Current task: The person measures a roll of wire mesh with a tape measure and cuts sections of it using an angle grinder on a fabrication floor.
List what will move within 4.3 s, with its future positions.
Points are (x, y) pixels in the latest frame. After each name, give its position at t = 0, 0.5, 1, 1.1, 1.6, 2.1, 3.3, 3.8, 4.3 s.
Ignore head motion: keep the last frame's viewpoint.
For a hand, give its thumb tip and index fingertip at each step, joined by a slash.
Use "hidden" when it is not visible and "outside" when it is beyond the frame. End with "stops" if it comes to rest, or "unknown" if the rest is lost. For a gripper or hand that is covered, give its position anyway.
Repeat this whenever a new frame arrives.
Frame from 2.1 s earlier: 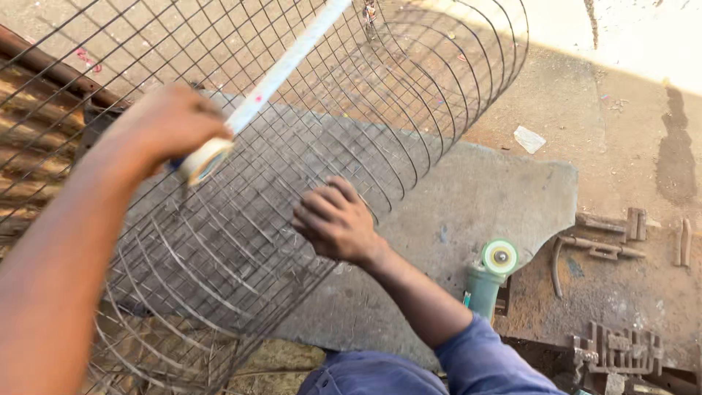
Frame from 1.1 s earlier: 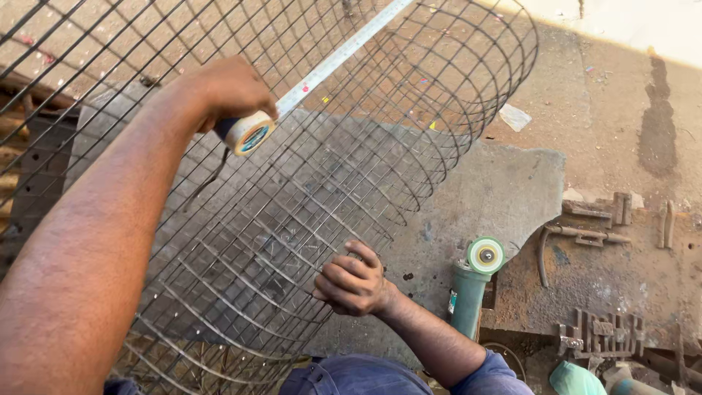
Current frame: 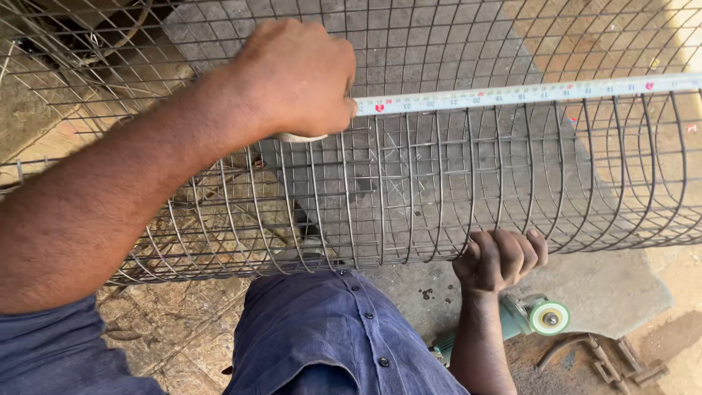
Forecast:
wire mesh roll: (362, 165) (390, 174) (423, 161) (423, 159) (403, 173) (349, 166) (499, 149) (483, 285) (496, 324)
blue and white tape measure: (301, 132) (294, 138) (260, 124) (262, 121) (277, 124) (301, 118) hidden (523, 360) (433, 392)
left hand: (336, 109)/(323, 97) (325, 118)/(317, 105) (311, 120)/(294, 116) (310, 117)/(291, 113) (323, 118)/(306, 105) (340, 114)/(337, 96) (525, 273)/(541, 236) (444, 347)/(478, 320) (425, 354)/(465, 320)
right hand: (475, 239)/(474, 237) (468, 243)/(467, 241) (448, 250)/(454, 242) (448, 249)/(453, 243) (450, 250)/(456, 245) (471, 245)/(469, 239) (417, 137)/(416, 109) (381, 288)/(462, 270) outside

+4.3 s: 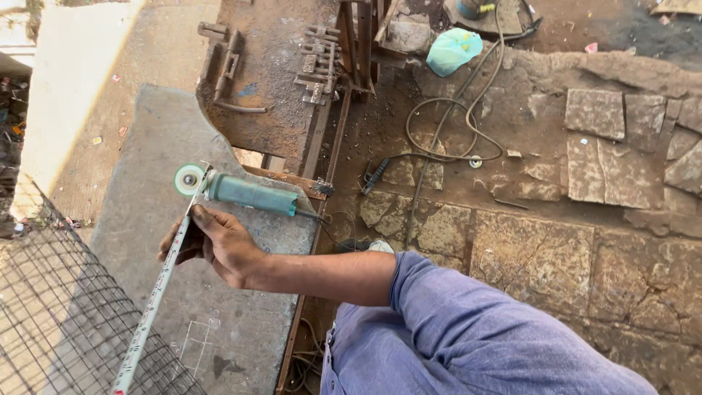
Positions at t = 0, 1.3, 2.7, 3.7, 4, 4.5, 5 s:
wire mesh roll: (71, 313) outside outside outside outside outside outside
blue and white tape measure: (148, 318) (281, 74) (282, 58) stops
green angle grinder: (241, 192) (241, 192) (219, 177) (169, 327) (177, 363) (177, 365) (162, 374)
left hand: (183, 297)/(139, 286) (237, 376)/outside outside outside outside outside outside
right hand: (198, 207)/(178, 230) (257, 78)/(254, 67) (233, 187)/(231, 171) (239, 293)/(147, 275) (239, 314)/(138, 320) (239, 316)/(138, 323) (229, 320)/(124, 335)

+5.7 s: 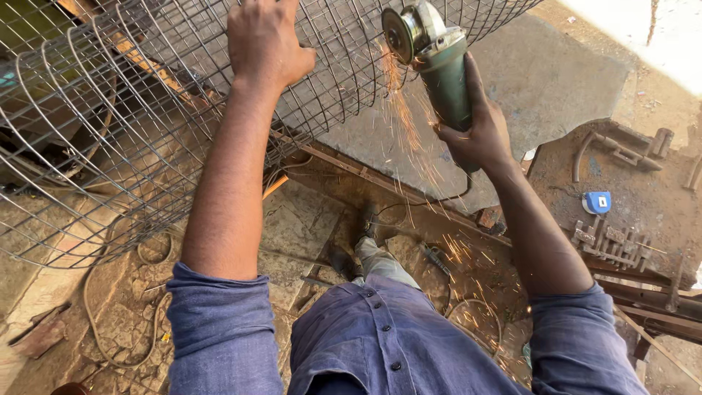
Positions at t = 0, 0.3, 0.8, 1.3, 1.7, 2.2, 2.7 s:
wire mesh roll: (219, 82) (218, 83) (219, 86) (217, 88) (219, 93) stops
green angle grinder: (443, 83) (446, 90) (445, 92) (443, 99) (444, 115) (442, 114) (439, 126)
left hand: (301, 46)/(289, 7) (297, 43)/(288, 10) (296, 45)/(284, 14) (295, 44)/(285, 18) (294, 46)/(283, 26) stops
right hand: (439, 129)/(473, 54) (440, 135)/(473, 62) (441, 137)/(474, 65) (440, 143)/(474, 76) (437, 157)/(471, 91) (432, 157)/(469, 93) (431, 166)/(464, 106)

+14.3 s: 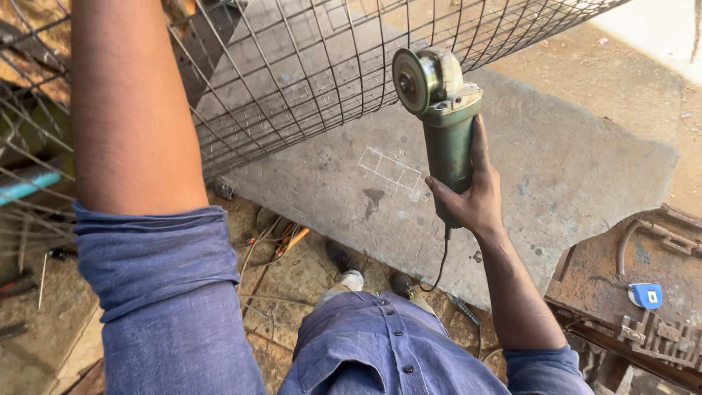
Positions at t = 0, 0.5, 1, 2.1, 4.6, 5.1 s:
wire mesh roll: hidden hidden (243, 3) hidden (319, 379) outside
green angle grinder: (450, 137) (434, 94) (432, 89) (482, 137) (610, 220) (424, 225)
right hand: (431, 181)/(482, 114) (417, 145)/(472, 71) (412, 132)/(467, 61) (451, 171)/(520, 115) (629, 211)/(607, 190) (420, 221)/(405, 206)

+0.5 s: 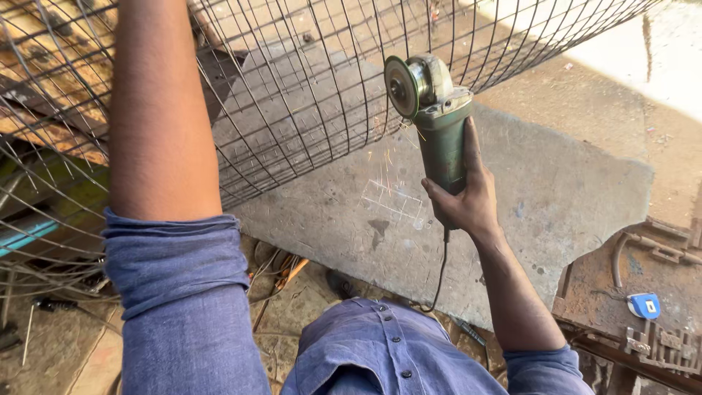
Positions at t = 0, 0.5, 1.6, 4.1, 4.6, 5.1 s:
wire mesh roll: hidden (259, 62) hidden outside outside outside
green angle grinder: (441, 137) (437, 132) (485, 172) (607, 240) (435, 255) outside
right hand: (427, 183)/(474, 117) (421, 170)/(467, 107) (459, 204)/(518, 151) (623, 231)/(601, 213) (432, 252)/(416, 237) outside

